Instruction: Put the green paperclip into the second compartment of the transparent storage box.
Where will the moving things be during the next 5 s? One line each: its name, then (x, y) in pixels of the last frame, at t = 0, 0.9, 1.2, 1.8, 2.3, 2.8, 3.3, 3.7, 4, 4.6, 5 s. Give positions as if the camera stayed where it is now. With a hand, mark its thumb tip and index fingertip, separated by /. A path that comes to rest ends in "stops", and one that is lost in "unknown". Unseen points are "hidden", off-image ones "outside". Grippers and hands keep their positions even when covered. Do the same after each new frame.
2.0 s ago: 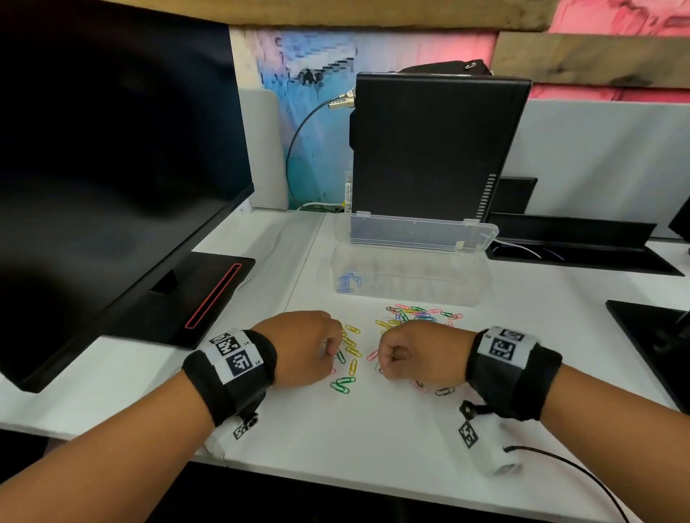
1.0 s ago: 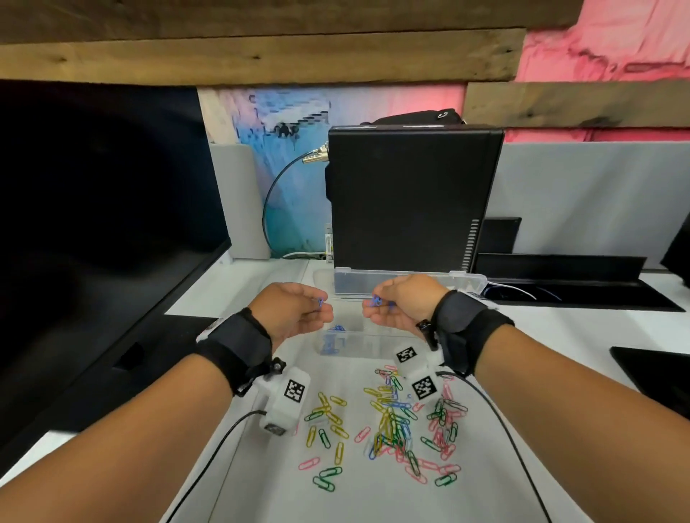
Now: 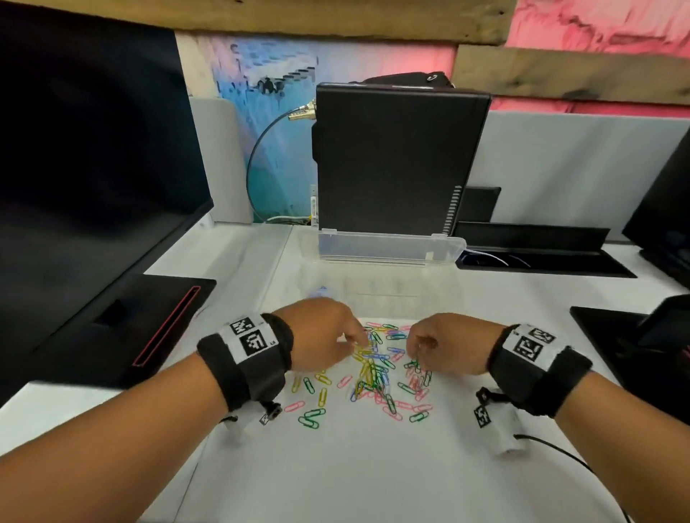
small bunch of green paperclips: hidden hidden (431, 350) hidden hidden (455, 363) (455, 337) (408, 276) (371, 285) (373, 301) (373, 301)
green paperclip: (418, 415) (418, 415) (418, 415) (418, 415) (420, 419) (408, 434) hidden hidden hidden hidden hidden
left hand: (353, 341)/(369, 344) (365, 384)/(375, 388) (381, 400)/(409, 395) (371, 400)/(376, 400) (363, 400)/(428, 405) (386, 403)/(401, 416) (396, 443)/(395, 436) (388, 431)/(387, 432) (388, 417)/(390, 420) (379, 261)/(381, 269) (388, 289)/(397, 297)
right hand: (421, 360)/(411, 359) (440, 377)/(441, 376) (437, 362)/(439, 351) (435, 381)/(429, 383) (437, 378)/(443, 372) (443, 333)/(429, 345) (467, 297)/(447, 311) (438, 221)/(394, 262) (425, 211)/(386, 266) (514, 326)/(504, 330) (491, 312)/(471, 321)

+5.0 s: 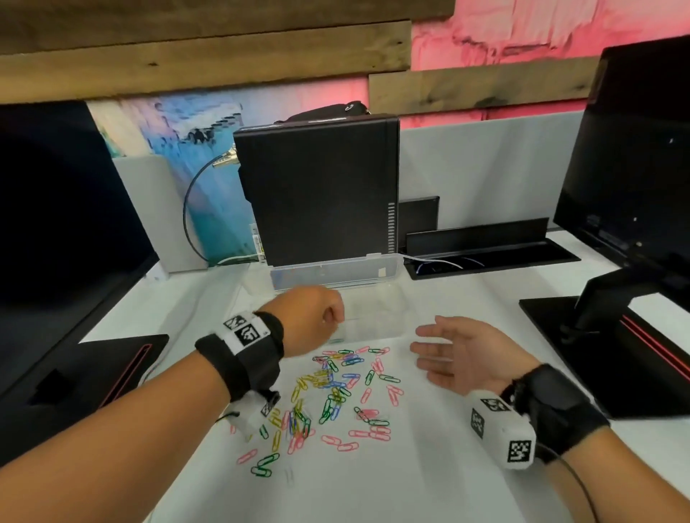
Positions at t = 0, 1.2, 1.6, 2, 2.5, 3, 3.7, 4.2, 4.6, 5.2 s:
small bunch of green paperclips: hidden hidden hidden hidden hidden hidden (408, 333) (392, 322) (379, 314) (361, 303)
left hand: (330, 316)/(340, 323) (300, 381)/(322, 361) (305, 391)/(328, 371) (312, 382)/(321, 365) (277, 374)/(286, 356) (276, 382)/(281, 371) (312, 369)/(324, 368) (316, 367)/(325, 363) (310, 365)/(307, 369) (301, 302)/(292, 311)
right hand: (430, 322)/(416, 334) (367, 360)/(375, 359) (355, 350)/(355, 360) (353, 355)/(341, 359) (347, 358)/(351, 362) (350, 371)/(356, 365) (409, 330)/(398, 322) (389, 372)/(385, 378) (382, 367)/(382, 371) (353, 282)/(339, 295)

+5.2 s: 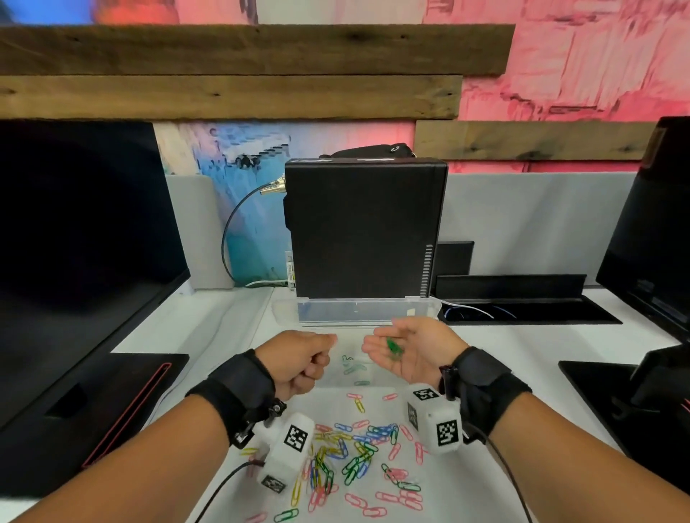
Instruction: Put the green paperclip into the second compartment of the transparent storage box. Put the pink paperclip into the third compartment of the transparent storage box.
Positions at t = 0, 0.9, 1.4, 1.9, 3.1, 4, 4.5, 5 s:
left hand: (333, 340)/(324, 349) (348, 330)/(355, 332) (356, 438)/(358, 444) (338, 416)/(343, 413) (329, 419)/(331, 423) (329, 423)/(325, 420) (345, 391)/(351, 412) (360, 427)/(361, 432)
right hand: (388, 324)/(371, 336) (418, 407)/(419, 414) (397, 428)/(387, 418) (378, 428)/(375, 424) (379, 433)/(379, 427) (373, 435)/(381, 431) (392, 407)/(393, 415) (404, 431)/(388, 433)

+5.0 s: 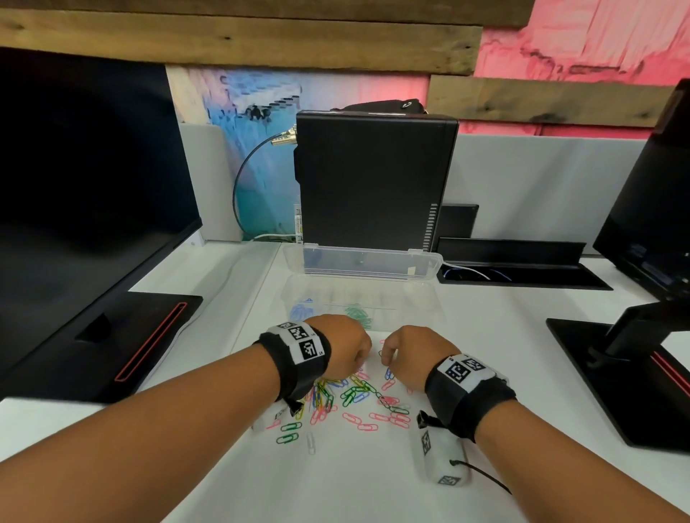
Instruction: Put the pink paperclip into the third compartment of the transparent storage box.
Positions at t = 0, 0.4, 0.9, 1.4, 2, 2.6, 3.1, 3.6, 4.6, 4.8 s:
left hand: (358, 361)/(359, 366) (330, 338)/(327, 336) (319, 320)/(330, 314) (289, 253)/(303, 263) (271, 297)/(286, 289) (309, 391)/(323, 389) (296, 394)/(304, 401) (296, 428)/(286, 430) (289, 424)/(282, 422) (282, 416)/(271, 423)
right hand: (398, 367)/(383, 368) (387, 363)/(375, 368) (371, 364)/(369, 364) (361, 341)/(366, 342) (307, 285)/(294, 282) (368, 385)/(353, 387) (354, 393)/(344, 398) (345, 392)/(345, 398) (355, 380)/(351, 385) (365, 384)/(365, 388)

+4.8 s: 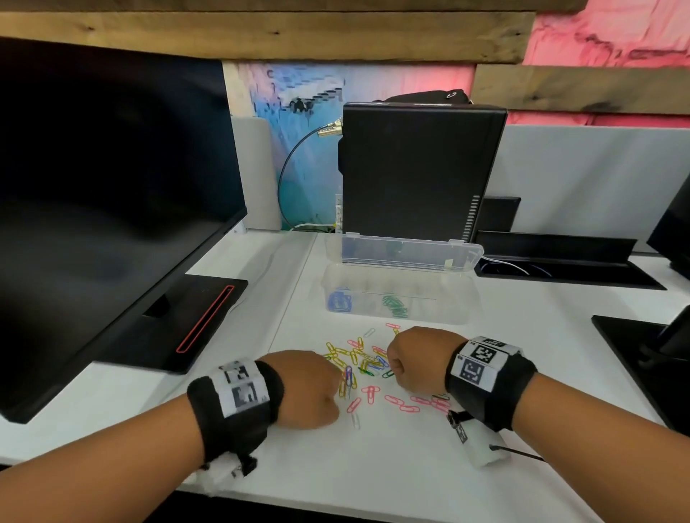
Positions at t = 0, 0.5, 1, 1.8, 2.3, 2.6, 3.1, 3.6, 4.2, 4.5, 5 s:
left hand: (330, 392)/(318, 398) (312, 344)/(312, 354) (314, 350)/(309, 354) (368, 271)/(377, 272) (408, 268)/(413, 267) (399, 362)/(413, 367) (407, 373)/(414, 367) (396, 366)/(394, 355) (393, 356)/(395, 352) (392, 357)/(394, 363) (394, 280)/(389, 278)
right hand: (406, 368)/(405, 372) (399, 369)/(396, 375) (397, 382)/(401, 379) (432, 276)/(420, 282) (433, 343)/(417, 345) (427, 343)/(422, 350) (434, 341)/(440, 349) (431, 358)/(430, 360) (423, 363)/(425, 363) (415, 296)/(412, 294) (424, 345)/(413, 352)

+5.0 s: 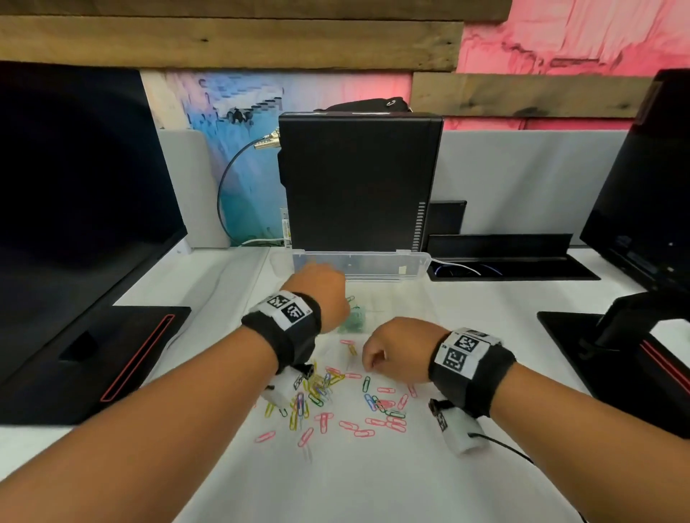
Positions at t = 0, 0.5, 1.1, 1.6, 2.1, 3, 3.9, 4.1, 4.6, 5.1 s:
green paperclip: hidden hidden hidden hidden hidden hidden (380, 406) (380, 406) (384, 409) (324, 352)
left hand: (342, 297)/(337, 294) (327, 379)/(327, 384) (322, 387)/(318, 394) (257, 392)/(267, 402) (285, 394)/(282, 397) (293, 416)/(283, 411) (378, 400)/(376, 392) (370, 398)/(364, 400) (373, 396)/(383, 394) (335, 344)/(319, 351)
right hand: (376, 363)/(366, 371) (379, 389)/(382, 387) (400, 371)/(383, 381) (404, 384)/(402, 387) (396, 377)/(398, 375) (401, 375)/(395, 385) (420, 386)/(423, 387) (418, 387)/(424, 391) (420, 375)/(426, 388) (410, 398)/(406, 397)

